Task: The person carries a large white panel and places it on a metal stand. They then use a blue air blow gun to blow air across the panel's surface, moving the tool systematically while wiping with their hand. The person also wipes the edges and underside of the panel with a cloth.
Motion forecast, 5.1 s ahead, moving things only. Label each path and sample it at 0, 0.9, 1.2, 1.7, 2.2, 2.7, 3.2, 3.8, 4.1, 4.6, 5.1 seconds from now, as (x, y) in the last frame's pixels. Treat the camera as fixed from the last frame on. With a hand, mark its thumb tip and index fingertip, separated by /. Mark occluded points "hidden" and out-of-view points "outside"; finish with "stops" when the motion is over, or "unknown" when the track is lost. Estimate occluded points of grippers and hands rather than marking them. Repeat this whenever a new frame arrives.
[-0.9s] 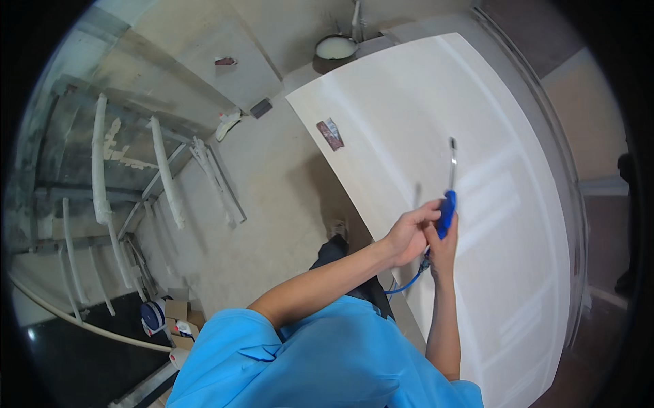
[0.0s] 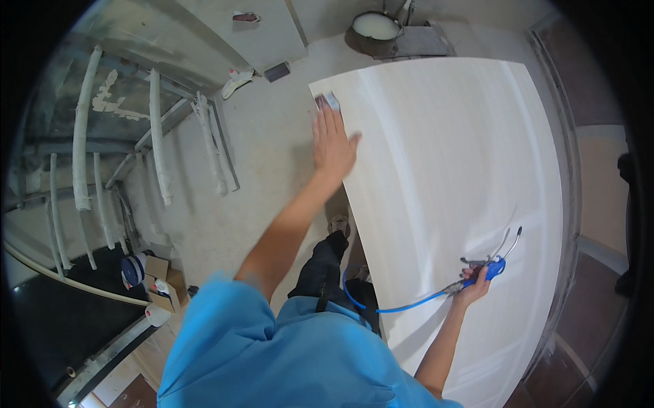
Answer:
blue air blow gun: (495, 268) (492, 253) (492, 255) (493, 261) (492, 263) (490, 253) (491, 253) (490, 249) (491, 249) (491, 253) (492, 258)
reddish-brown sandpaper piece: (328, 105) (376, 271) (376, 264) (354, 190) (320, 102) (378, 285) (350, 227) (374, 292) (370, 266) (353, 200) (346, 211)
left hand: (358, 134)/(332, 110) (377, 258)/(361, 250) (375, 252)/(365, 246) (355, 183)/(343, 186) (321, 96)/(312, 107) (378, 274)/(358, 264) (348, 216)/(341, 214) (376, 277)/(369, 279) (372, 249)/(364, 252) (356, 187)/(348, 198) (351, 210)/(349, 225)
right hand: (487, 267)/(479, 266) (484, 251)/(476, 254) (483, 254)/(477, 256) (483, 260)/(476, 262) (483, 263)/(475, 265) (480, 254)/(474, 256) (480, 253)/(475, 255) (479, 248)/(474, 251) (479, 248)/(474, 251) (480, 252)/(474, 255) (482, 259)/(475, 261)

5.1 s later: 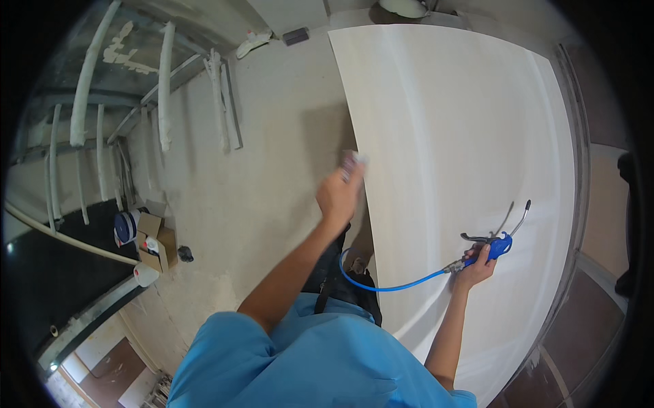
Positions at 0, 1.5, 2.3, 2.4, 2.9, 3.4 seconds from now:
reddish-brown sandpaper piece: (354, 165) (335, 42) (361, 80) (359, 78) hidden hidden
left hand: (358, 169)/(353, 187) (342, 43)/(324, 57) (362, 84)/(361, 69) (362, 86)/(360, 69) (395, 238)/(382, 199) (400, 251)/(388, 210)

